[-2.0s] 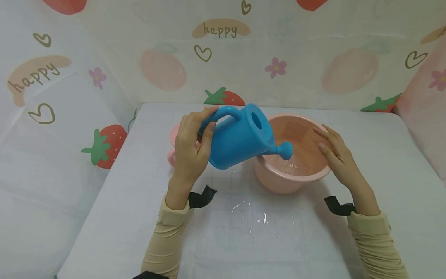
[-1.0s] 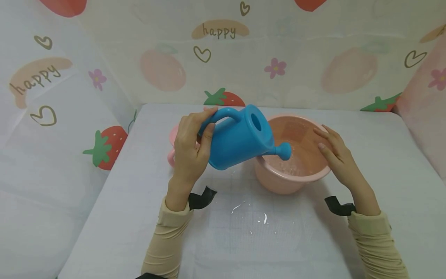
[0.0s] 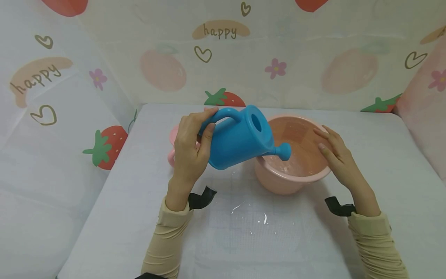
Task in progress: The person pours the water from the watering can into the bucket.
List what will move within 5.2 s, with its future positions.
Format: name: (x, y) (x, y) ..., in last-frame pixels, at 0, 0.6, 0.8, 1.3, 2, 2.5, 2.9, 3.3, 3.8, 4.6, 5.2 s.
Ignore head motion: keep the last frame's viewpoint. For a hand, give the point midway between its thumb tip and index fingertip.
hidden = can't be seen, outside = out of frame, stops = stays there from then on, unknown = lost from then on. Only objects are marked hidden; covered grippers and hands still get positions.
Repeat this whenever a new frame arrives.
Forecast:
blue watering can: (240, 138) (240, 138) (240, 138) (241, 138) (239, 139) (239, 138) (241, 137) (243, 135) (247, 133) (251, 131) (252, 130)
left hand: (213, 120) (213, 120) (214, 120) (215, 121) (215, 121) (215, 119) (217, 116) (221, 114) (226, 111) (233, 108) (236, 107)

